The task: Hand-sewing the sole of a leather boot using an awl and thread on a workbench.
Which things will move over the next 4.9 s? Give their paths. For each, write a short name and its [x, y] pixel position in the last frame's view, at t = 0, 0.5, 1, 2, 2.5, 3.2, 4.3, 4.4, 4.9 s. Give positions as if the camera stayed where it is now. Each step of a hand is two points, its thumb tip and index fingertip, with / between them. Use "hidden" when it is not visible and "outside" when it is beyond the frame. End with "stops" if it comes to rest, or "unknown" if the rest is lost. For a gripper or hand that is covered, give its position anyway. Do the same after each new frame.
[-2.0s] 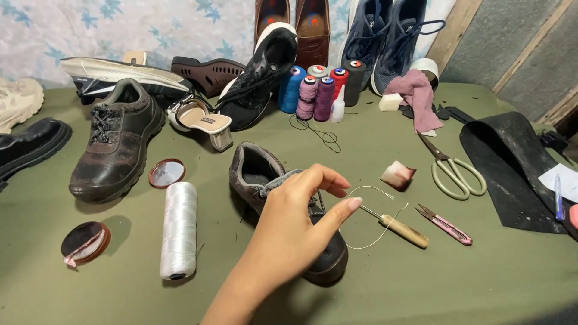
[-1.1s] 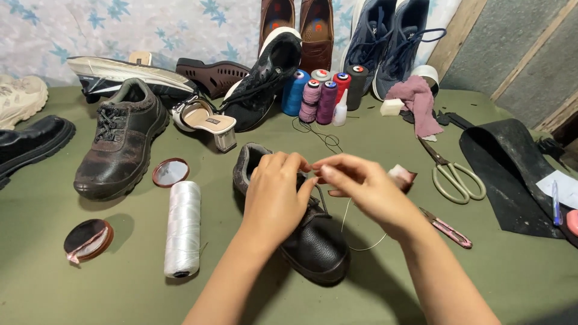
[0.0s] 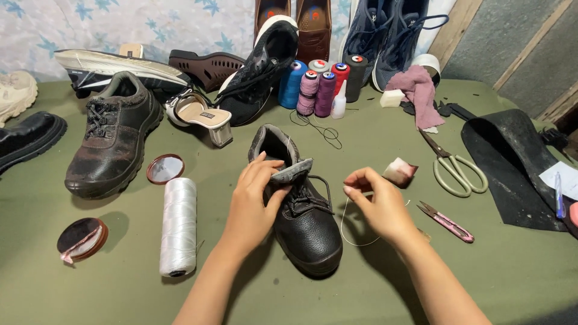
left hand: [289, 189]/[282, 181] [271, 201]/[255, 205] [291, 200]/[278, 185] [258, 201]/[264, 158] [262, 193]/[272, 166] [269, 203]/[273, 170] [272, 211]/[279, 164] [270, 212]/[274, 156] outside/[497, 282]
right hand: [346, 194]/[347, 187] [346, 195]/[340, 171] [292, 190]/[301, 174] [317, 156]/[290, 139] [307, 155]/[286, 153] [304, 152]/[292, 152] [314, 167]/[296, 152] [314, 165]/[297, 154] [313, 162]/[297, 153]

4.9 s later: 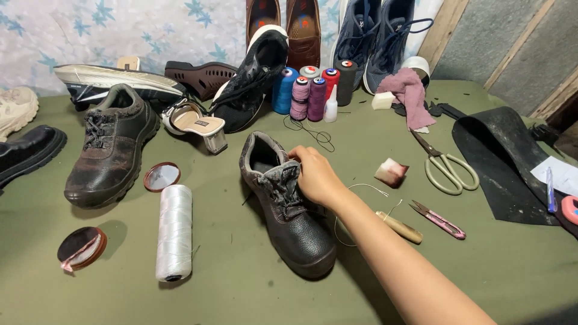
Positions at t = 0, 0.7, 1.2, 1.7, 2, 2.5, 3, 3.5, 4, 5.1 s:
large white thread spool: [174, 233] [174, 233] [174, 233] [174, 233] [174, 233] [174, 233] [174, 233] [174, 233] [174, 233] outside
short thin thread scrap: hidden hidden hidden hidden hidden hidden hidden [292, 153] [318, 129] [327, 188]
left hand: outside/[446, 266] [382, 126]/[385, 119] [315, 184]/[319, 174] unknown
right hand: [305, 166]/[289, 157] [306, 168]/[291, 157] [305, 168]/[288, 155] [307, 171]/[291, 152] [306, 166]/[288, 143] [291, 155]/[287, 150] [296, 163]/[283, 139] [305, 155]/[305, 169] [338, 118]/[323, 122] [342, 253]/[340, 233]

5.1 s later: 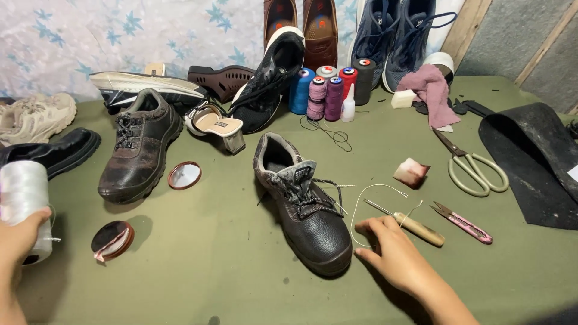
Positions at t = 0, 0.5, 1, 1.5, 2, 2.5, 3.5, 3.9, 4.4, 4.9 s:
black leather work boot: [303, 205] [303, 205] [303, 205] [303, 205] [302, 204] [300, 213] [307, 192] [301, 186] [299, 178] [299, 178]
large white thread spool: [25, 209] [70, 227] [69, 224] [67, 231] stops
wooden-handled awl: [413, 226] [413, 226] [413, 226] [413, 226] [403, 226] [412, 219] [420, 222] [426, 224] [426, 224] [417, 216]
long piece of white thread: [354, 215] [386, 194] [522, 164] [378, 236] [378, 236] [378, 236] [316, 217] [302, 208] [299, 183] [144, 147]
left hand: [49, 210]/[10, 201] [83, 236]/[49, 216] [78, 232]/[40, 218] [172, 191]/[161, 166] [266, 200]/[272, 176] [287, 203]/[281, 190] [309, 169]/[291, 170] [296, 166]/[290, 156] [282, 184]/[285, 184] [207, 131]/[212, 142]
right hand: [358, 251]/[357, 230] [389, 228]/[397, 237] outside/[554, 177] [418, 188]/[399, 186] [396, 232]/[405, 225] [409, 226]/[417, 220] [332, 194]/[330, 197] [307, 176]/[302, 172] [320, 194]/[311, 193] [410, 224]/[416, 208]

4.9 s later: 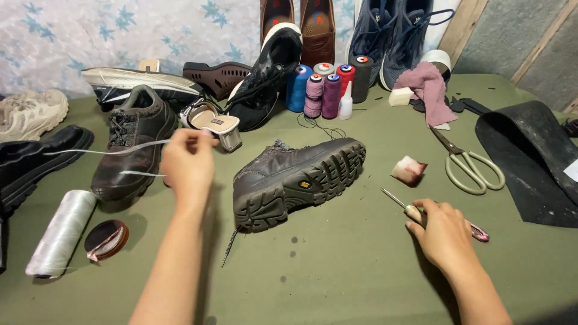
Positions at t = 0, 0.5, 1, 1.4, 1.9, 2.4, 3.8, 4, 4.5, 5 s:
wooden-handled awl: [417, 215] [419, 215] [375, 217] [361, 209] [363, 217] [348, 207] hidden hidden hidden [325, 184]
long piece of white thread: [140, 146] [222, 185] [232, 181] [231, 187] [231, 187] [230, 188] [231, 187] [232, 186] [232, 186] [260, 206]
left hand: [204, 130]/[209, 141] [255, 152]/[256, 158] [268, 153]/[266, 156] [267, 153]/[267, 157] [266, 153]/[265, 157] [267, 153]/[266, 156] [268, 151]/[269, 154] [269, 152]/[269, 154] [269, 151]/[271, 154] [259, 146]/[261, 151]
right hand: [410, 222]/[416, 207] [418, 215]/[419, 209] [383, 224]/[371, 202] [369, 219]/[359, 189] [366, 219]/[363, 216] [350, 211]/[348, 204] [327, 173]/[327, 185] [322, 168]/[319, 183] [327, 170]/[333, 180] [331, 185]/[334, 182]

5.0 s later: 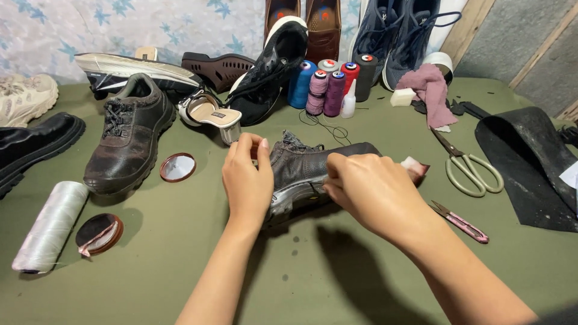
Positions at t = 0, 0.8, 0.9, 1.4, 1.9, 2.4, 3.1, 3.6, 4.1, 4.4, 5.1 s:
black leather work boot: [303, 177] [305, 181] [305, 181] [305, 181] [305, 181] [298, 186] [333, 203] [325, 187] [318, 192] stops
wooden-handled awl: [331, 184] [317, 124] [317, 124] [317, 124] [317, 124] [334, 171] [358, 265] [350, 239] [342, 217] hidden hidden
long piece of white thread: [261, 204] [328, 251] [319, 259] [400, 216] [419, 213] stops
left hand: [262, 142]/[264, 148] [327, 249]/[326, 257] [326, 241]/[325, 248] [275, 247]/[271, 261] [262, 158]/[242, 136] [302, 188]/[277, 181] [322, 227]/[321, 197] [310, 196]/[304, 185] [315, 206]/[315, 189] [309, 201]/[311, 189] [306, 199]/[313, 187]
right hand: [337, 184]/[339, 182] [336, 227]/[318, 187] [328, 264]/[309, 248] [420, 210]/[414, 229] [369, 167]/[365, 134] [336, 175]/[337, 165] [357, 272]/[353, 248] [348, 247]/[345, 227] [344, 220]/[342, 218] [366, 245]/[344, 236] [335, 234]/[328, 246]

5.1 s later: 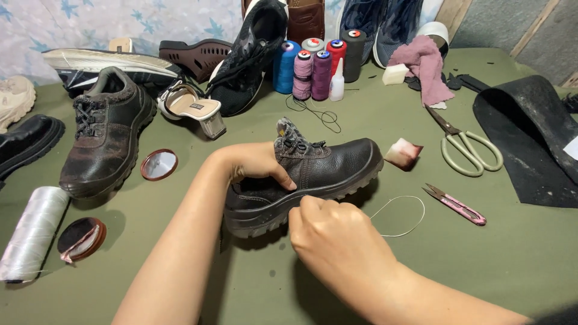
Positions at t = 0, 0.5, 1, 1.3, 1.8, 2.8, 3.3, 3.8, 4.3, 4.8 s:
wooden-handled awl: hidden hidden hidden hidden hidden [301, 220] [317, 203] [331, 188] [317, 213] [316, 216]
right hand: [323, 226]/[315, 239] [310, 220]/[303, 226] [344, 225]/[326, 233] [347, 227]/[326, 219] [354, 220]/[335, 209] [304, 222]/[295, 218] [329, 206]/[321, 203] [320, 191]/[332, 189] [331, 233]/[322, 216] [327, 235]/[321, 220]

